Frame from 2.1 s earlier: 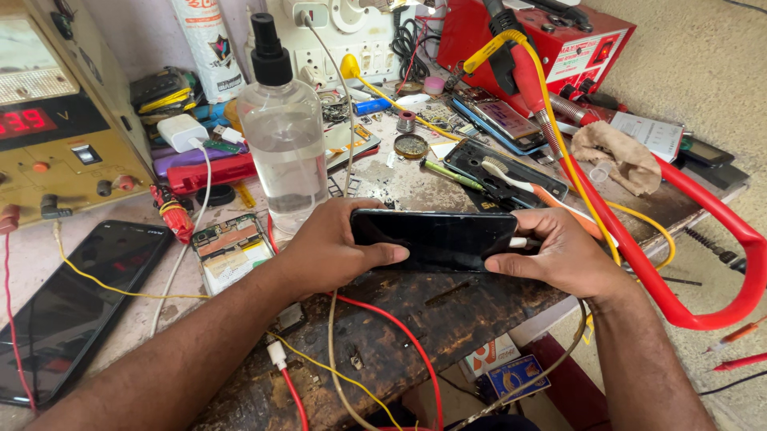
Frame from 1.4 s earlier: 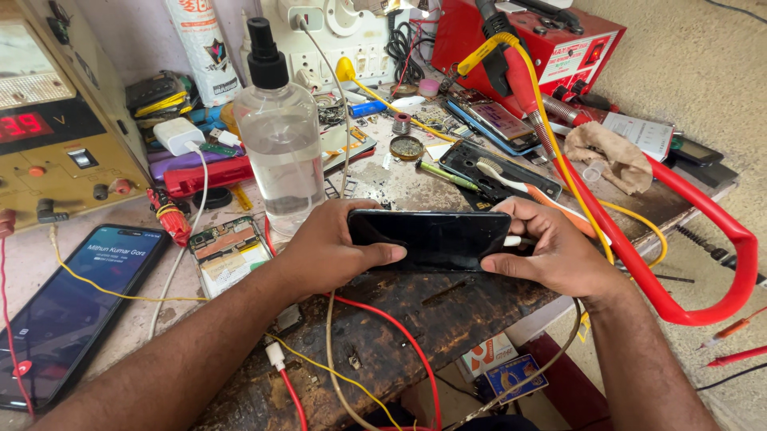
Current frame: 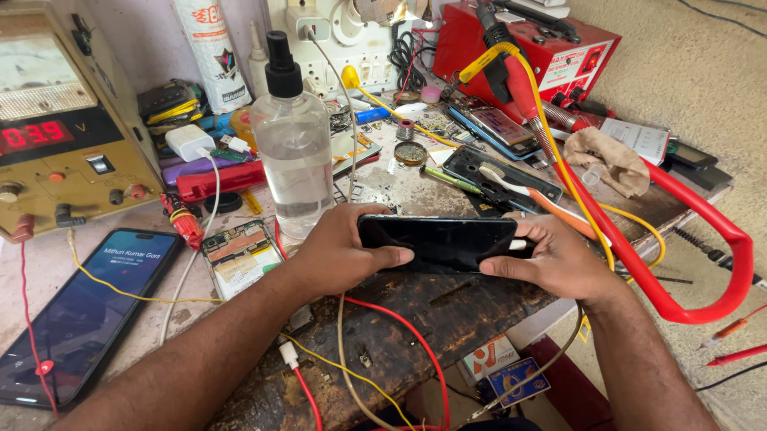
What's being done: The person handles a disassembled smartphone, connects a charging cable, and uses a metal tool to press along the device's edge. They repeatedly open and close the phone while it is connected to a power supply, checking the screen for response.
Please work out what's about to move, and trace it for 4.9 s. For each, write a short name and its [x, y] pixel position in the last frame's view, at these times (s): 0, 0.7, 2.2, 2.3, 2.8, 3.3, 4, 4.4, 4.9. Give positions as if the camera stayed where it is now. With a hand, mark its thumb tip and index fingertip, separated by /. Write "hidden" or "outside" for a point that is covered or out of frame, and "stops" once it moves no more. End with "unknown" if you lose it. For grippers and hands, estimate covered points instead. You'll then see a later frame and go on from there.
black smartphone with open back: [437, 243] [433, 240] [438, 237] [438, 238] [445, 244] [454, 251] stops
white charging cable: [579, 321] [578, 319] [578, 317] [578, 317] [471, 393] [477, 390] stops
left hand: [405, 259]/[393, 240] [405, 255]/[395, 240] [407, 254]/[399, 237] [408, 253]/[398, 236] [394, 261]/[399, 235] [393, 267]/[409, 252] [398, 266]/[413, 253] [390, 275]/[409, 254] [392, 272]/[410, 215]
right hand: [486, 271]/[479, 251] [485, 267]/[475, 248] [485, 266]/[483, 247] [485, 266]/[483, 249] [503, 254]/[505, 231] [498, 251]/[515, 232] [500, 250]/[519, 236] [498, 253]/[503, 234] [497, 251]/[507, 232]

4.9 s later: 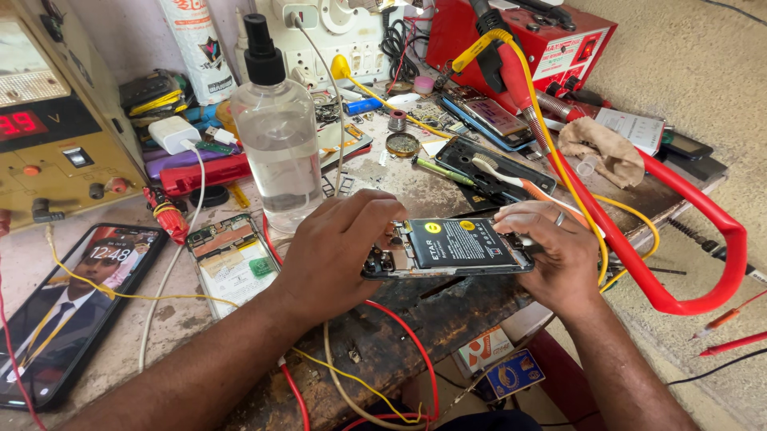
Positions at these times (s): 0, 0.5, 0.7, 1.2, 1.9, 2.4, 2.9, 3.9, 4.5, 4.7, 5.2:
black smartphone with open back: [446, 247] [447, 248] [448, 249] [448, 251] [448, 249] [449, 251] [448, 248] [435, 232] stops
white charging cable: [470, 387] [470, 387] [469, 386] [468, 388] [468, 387] [468, 387] [469, 387] [565, 316] [569, 312] [575, 309] [577, 313]
left hand: [382, 269]/[398, 211] [387, 273]/[403, 228] [384, 279]/[406, 238] [386, 280]/[404, 229] [380, 281]/[402, 234] [386, 282]/[408, 230] [377, 280]/[402, 223] [399, 251]/[385, 228] [399, 250]/[387, 234] stops
right hand: [489, 246]/[499, 228] [491, 246]/[503, 228] [490, 249]/[502, 228] [490, 249]/[502, 229] [493, 248]/[504, 228] [493, 250]/[504, 228] [493, 251]/[504, 228] [478, 258]/[476, 243] [481, 256]/[472, 234] [481, 254]/[471, 234] [483, 260]/[475, 241]

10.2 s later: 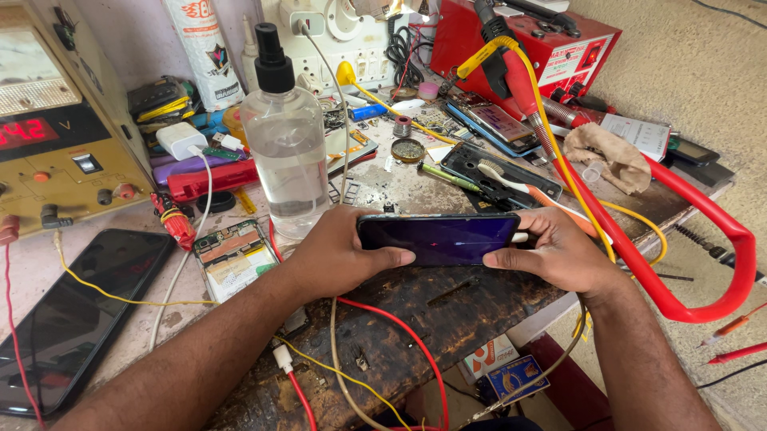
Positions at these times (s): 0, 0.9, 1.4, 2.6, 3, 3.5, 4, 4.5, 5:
metal tweezers: hidden hidden hidden hidden [484, 216] [485, 219] [531, 127] [491, 137] [473, 141]
white charging cable: [584, 320] [583, 318] [584, 319] [573, 308] stops
right hand: [490, 266]/[483, 247] [491, 264]/[484, 245] [491, 266]/[485, 248] [593, 160]/[544, 194] [566, 186]/[563, 186] [516, 237]/[496, 222] [532, 170]/[540, 157] [466, 187]/[469, 151] [457, 194]/[454, 159]

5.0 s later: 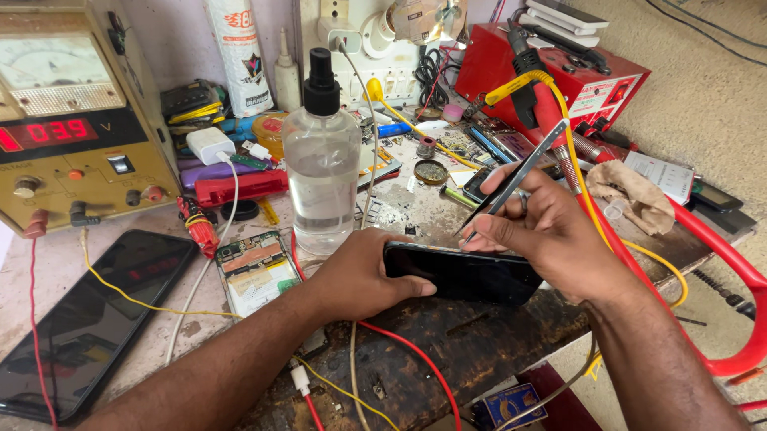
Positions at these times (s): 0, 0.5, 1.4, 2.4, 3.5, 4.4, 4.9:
right hand: [486, 224]/[485, 188] [487, 223]/[486, 190] [485, 224]/[485, 190] [482, 230]/[484, 190] [481, 231]/[481, 189] [477, 232]/[475, 189] [474, 233]/[471, 186]

